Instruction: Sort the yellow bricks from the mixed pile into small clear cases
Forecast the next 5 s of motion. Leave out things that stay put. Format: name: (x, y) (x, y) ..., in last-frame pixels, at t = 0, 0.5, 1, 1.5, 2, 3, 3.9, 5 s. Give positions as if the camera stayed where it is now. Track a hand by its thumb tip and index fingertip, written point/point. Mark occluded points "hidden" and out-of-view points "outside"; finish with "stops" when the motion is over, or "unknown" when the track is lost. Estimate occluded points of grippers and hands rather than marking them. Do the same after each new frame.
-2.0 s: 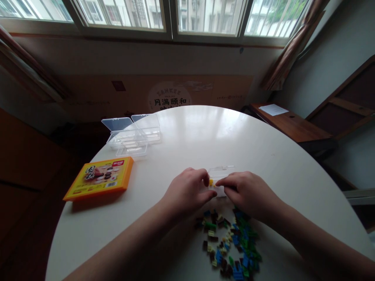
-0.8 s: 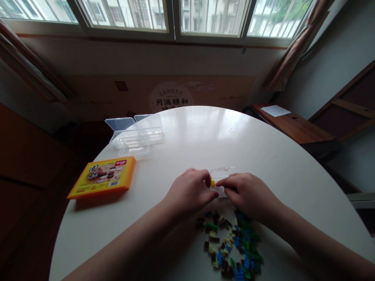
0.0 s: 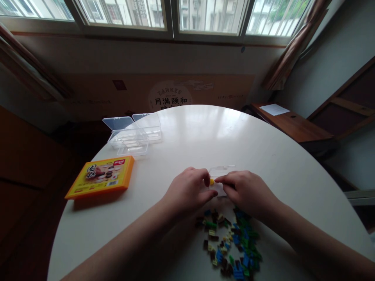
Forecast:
left hand: (214, 193)/(208, 188) (214, 192)/(208, 189) (214, 192)/(208, 188) (215, 192)/(209, 187) (211, 190)/(201, 188) (204, 183)/(190, 188) (206, 185)/(193, 190) (213, 192)/(212, 179)
right hand: (225, 184)/(214, 183) (224, 184)/(214, 183) (224, 183)/(214, 184) (227, 185)/(216, 184) (245, 221)/(244, 232) (235, 229)/(227, 238) (226, 186)/(220, 187) (220, 184)/(213, 184)

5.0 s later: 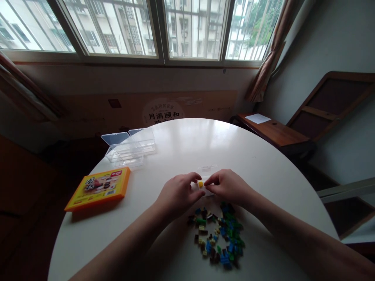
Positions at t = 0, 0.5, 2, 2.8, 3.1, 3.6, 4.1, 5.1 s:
right hand: (208, 187)/(203, 188) (217, 188)/(205, 187) (213, 187)/(206, 190) stops

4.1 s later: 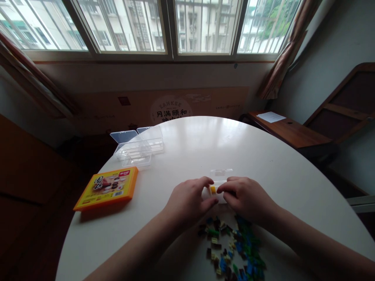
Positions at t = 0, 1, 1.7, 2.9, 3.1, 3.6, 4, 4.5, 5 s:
left hand: (215, 200)/(214, 186) (215, 200)/(214, 187) (215, 199)/(213, 187) (214, 234)/(206, 232) (223, 248)/(213, 242) (221, 240)/(212, 235) (219, 251)/(228, 265) (216, 252)/(228, 272) (220, 247)/(221, 260)
right hand: (226, 193)/(217, 195) (224, 194)/(216, 197) (224, 193)/(215, 195) (265, 249)/(262, 266) (264, 252)/(258, 270) (260, 247)/(251, 260) (262, 247)/(256, 262) (257, 252)/(251, 264) (250, 248)/(253, 259)

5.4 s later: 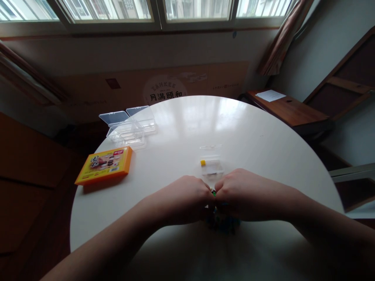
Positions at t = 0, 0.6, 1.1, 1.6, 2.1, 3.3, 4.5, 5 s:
left hand: (208, 212)/(212, 215) (202, 207)/(202, 216) stops
right hand: (224, 208)/(225, 212) (227, 206)/(227, 213) (215, 165)/(213, 168) (212, 164)/(210, 167) (216, 163)/(211, 164) (217, 165)/(209, 167) (214, 165)/(207, 164) (213, 165)/(206, 165)

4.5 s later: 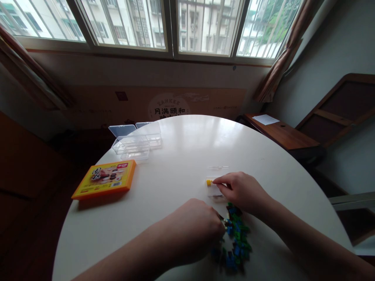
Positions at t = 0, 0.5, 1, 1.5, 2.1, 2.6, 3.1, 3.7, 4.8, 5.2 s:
left hand: (209, 235)/(206, 245) (209, 235)/(207, 245) (210, 237)/(206, 246) (210, 238)/(207, 245) (214, 228)/(210, 235) (193, 186)/(194, 188) (193, 187)/(194, 189) (197, 184)/(197, 186) (210, 190)/(211, 177) (210, 192)/(210, 171)
right hand: (220, 186)/(212, 184) (220, 186)/(211, 185) (219, 186)/(211, 185) (228, 178)/(219, 175) (237, 176)/(226, 171) (226, 233)/(222, 242) (226, 233)/(223, 239) (220, 227)/(221, 232) (219, 180)/(216, 182) (219, 182)/(214, 183)

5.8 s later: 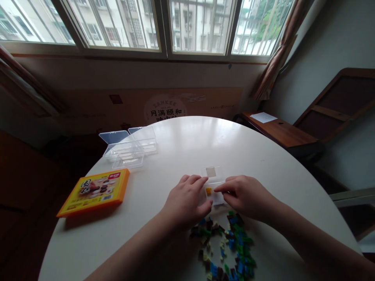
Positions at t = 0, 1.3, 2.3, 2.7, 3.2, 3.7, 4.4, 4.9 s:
small clear hinged case: (214, 190) (215, 190) (215, 189) (215, 189) (215, 190) (218, 190) (222, 193) (221, 192)
left hand: (211, 201)/(209, 180) (211, 202)/(209, 180) (212, 202)/(209, 180) (212, 202)/(210, 180) (212, 202)/(210, 181) (211, 202)/(211, 181) (210, 199)/(205, 171) (208, 201)/(209, 187)
right hand: (224, 194)/(212, 194) (223, 193)/(212, 192) (223, 193)/(212, 193) (221, 194)/(210, 194) (221, 193)/(210, 193) (235, 169)/(227, 161) (227, 183)/(220, 181) (227, 204)/(222, 198)

